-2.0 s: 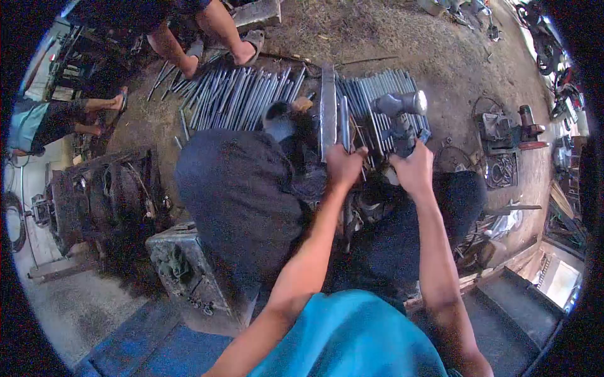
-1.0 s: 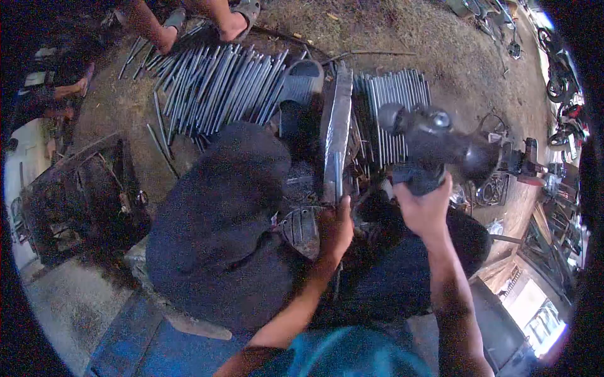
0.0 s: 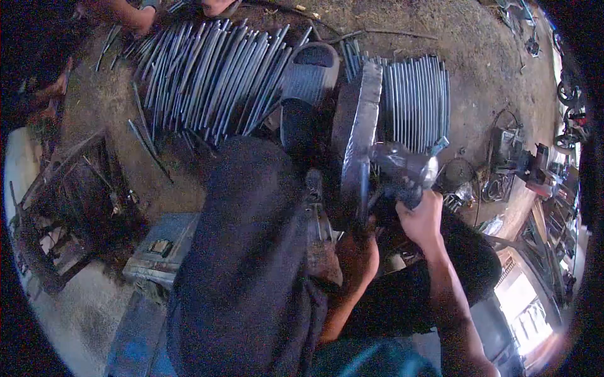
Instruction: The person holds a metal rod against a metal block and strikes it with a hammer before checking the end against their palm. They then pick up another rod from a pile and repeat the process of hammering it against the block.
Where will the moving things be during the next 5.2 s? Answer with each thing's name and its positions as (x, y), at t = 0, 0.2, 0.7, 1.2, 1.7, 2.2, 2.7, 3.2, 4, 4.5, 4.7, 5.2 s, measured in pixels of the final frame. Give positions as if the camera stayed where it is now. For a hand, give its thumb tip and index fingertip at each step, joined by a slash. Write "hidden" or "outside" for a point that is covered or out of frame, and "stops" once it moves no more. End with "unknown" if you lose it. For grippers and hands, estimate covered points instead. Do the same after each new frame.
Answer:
ball-peen hammer: (406, 174) (434, 169) (421, 172) (467, 177) (442, 169) (447, 183) (443, 171) (428, 146) (411, 172) (409, 158) (438, 153) (422, 154)
metal rod: (363, 212) (361, 214) (380, 222) (482, 278) (278, 124) (275, 114) (273, 114) (271, 111) (271, 113) stops
left hand: (370, 220)/(367, 227) (366, 227)/(365, 228) (381, 232)/(381, 237) (490, 285)/(447, 301) (311, 138)/(294, 128) (310, 130)/(294, 121) (310, 126)/(289, 119) (310, 120)/(292, 112) (309, 123)/(289, 118) stops
right hand: (401, 204)/(409, 183) (408, 199)/(413, 183) (412, 205)/(423, 184) (440, 217)/(455, 197) (433, 206)/(445, 184) (427, 206)/(436, 184) (426, 192)/(438, 167) (419, 177)/(430, 158) (413, 193)/(423, 169) (408, 182)/(418, 166) (421, 179)/(432, 162) (420, 181)/(432, 161)

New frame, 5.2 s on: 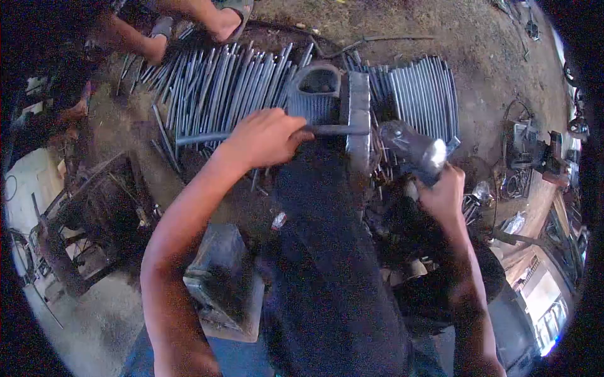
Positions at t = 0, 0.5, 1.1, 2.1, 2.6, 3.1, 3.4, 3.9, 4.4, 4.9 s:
ball-peen hammer: (417, 154) (422, 132) (418, 139) (552, 182) (527, 148) (450, 138) (434, 161) (519, 173) (502, 147) (414, 151)
metal rod: (273, 132) (272, 131) (275, 126) (269, 142) (272, 140) (273, 140) (271, 142) (278, 145) stops
left hand: (308, 138)/(293, 133) (305, 135)/(291, 132) (309, 129)/(294, 127) (307, 139)/(289, 147) (308, 141)/(292, 135) (308, 142)/(291, 135) (303, 145)/(288, 138) (303, 150)/(299, 136) (306, 148)/(294, 138) (308, 146)/(292, 139)
right hand: (418, 180)/(428, 159) (420, 171)/(427, 154) (411, 171)/(421, 151) (454, 162)/(462, 150) (450, 170)/(458, 156) (433, 173)/(445, 151) (415, 178)/(421, 163) (440, 186)/(447, 164) (454, 177)/(464, 162) (406, 188)/(417, 171)

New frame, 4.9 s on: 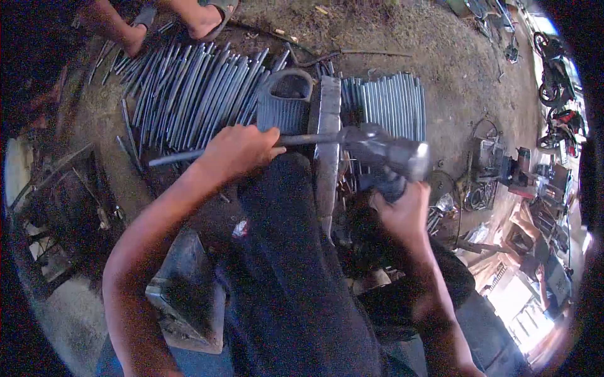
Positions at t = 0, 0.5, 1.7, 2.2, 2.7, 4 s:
ball-peen hammer: (385, 160) (374, 163) (382, 162) (426, 171) (553, 220) (406, 160)
metal rod: (245, 146) (241, 149) (243, 143) (240, 135) (236, 137) (237, 139)
left hand: (278, 150)/(262, 142) (274, 157)/(255, 153) (282, 147)/(261, 142) (283, 142)/(264, 134) (277, 146)/(258, 138) (276, 148)/(262, 135)
right hand: (376, 196)/(388, 179) (373, 190)/(382, 170) (376, 187)/(388, 170) (392, 187)/(402, 172) (454, 202)/(468, 187) (387, 181)/(397, 161)

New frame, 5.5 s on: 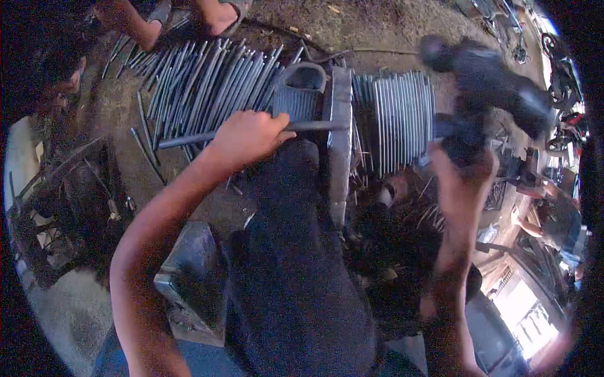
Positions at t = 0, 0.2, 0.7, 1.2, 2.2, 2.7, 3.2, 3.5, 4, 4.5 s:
ball-peen hammer: (477, 106) (461, 157) (515, 151) (521, 120) (397, 146) (396, 152) (538, 196) (458, 124) (396, 133) (400, 142)
right hand: (436, 146)/(448, 138) (407, 158)/(420, 148) (424, 151)/(436, 138) (451, 137)/(460, 128) (389, 173)/(411, 151) (389, 173)/(395, 152) (519, 168)/(511, 147) (437, 155)/(452, 140) (398, 165)/(409, 148) (404, 159)/(413, 146)

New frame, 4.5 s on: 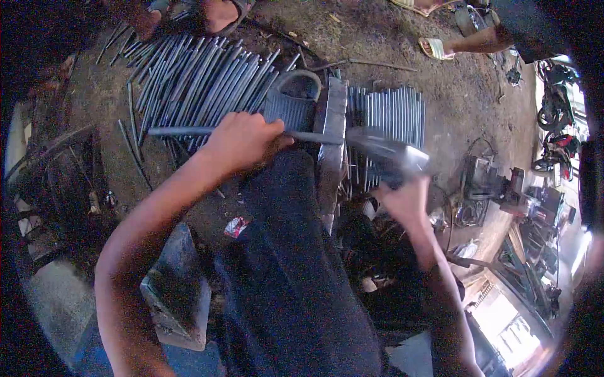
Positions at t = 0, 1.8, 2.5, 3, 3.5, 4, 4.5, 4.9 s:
ball-peen hammer: (392, 160) (411, 164) (390, 148) (378, 152) (534, 207) (445, 167) (451, 217) (457, 217)
metal rod: (245, 133) (249, 139) (242, 132) (245, 137) (246, 134) (244, 154) (311, 320) (316, 300)
left hand: (284, 141)/(268, 132) (288, 147)/(273, 136) (284, 143)/(263, 138) (280, 144)/(268, 133) (282, 143)/(269, 132) (278, 166)/(266, 150) (344, 324)/(302, 315) (342, 292)/(307, 302)
right hand: (394, 178)/(404, 165) (392, 186)/(400, 165) (378, 177)/(394, 158) (389, 180)/(403, 160) (454, 175)/(471, 161) (422, 204)/(433, 181) (422, 257)/(439, 232) (424, 255)/(433, 238)

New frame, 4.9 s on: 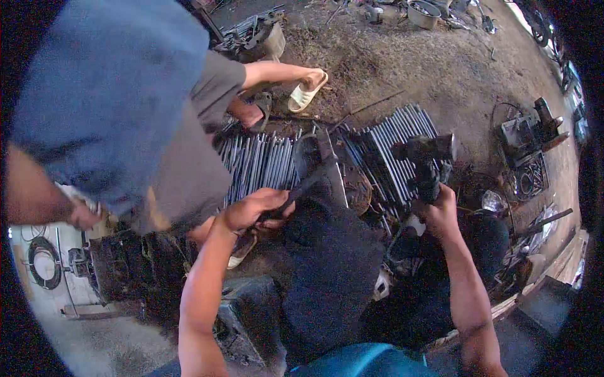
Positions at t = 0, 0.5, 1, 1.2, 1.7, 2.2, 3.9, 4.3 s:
ball-peen hammer: (426, 162) (398, 161) (363, 118) (388, 109) (383, 71) (372, 117) (364, 144) (371, 116)
metal rod: (281, 204) (292, 184) (285, 193) (285, 192) (280, 191) stops
left hand: (286, 191)/(285, 214) (306, 181)/(299, 180) (302, 186)/(295, 185) (298, 187)/(295, 183) (295, 186)/(291, 181) stops
right hand: (416, 205)/(420, 190) (396, 197)/(405, 182) (367, 147)/(371, 129) (355, 152)/(360, 134) (371, 123)/(373, 111) (371, 145)/(378, 133) (361, 163)/(369, 153) (372, 155)/(377, 147)

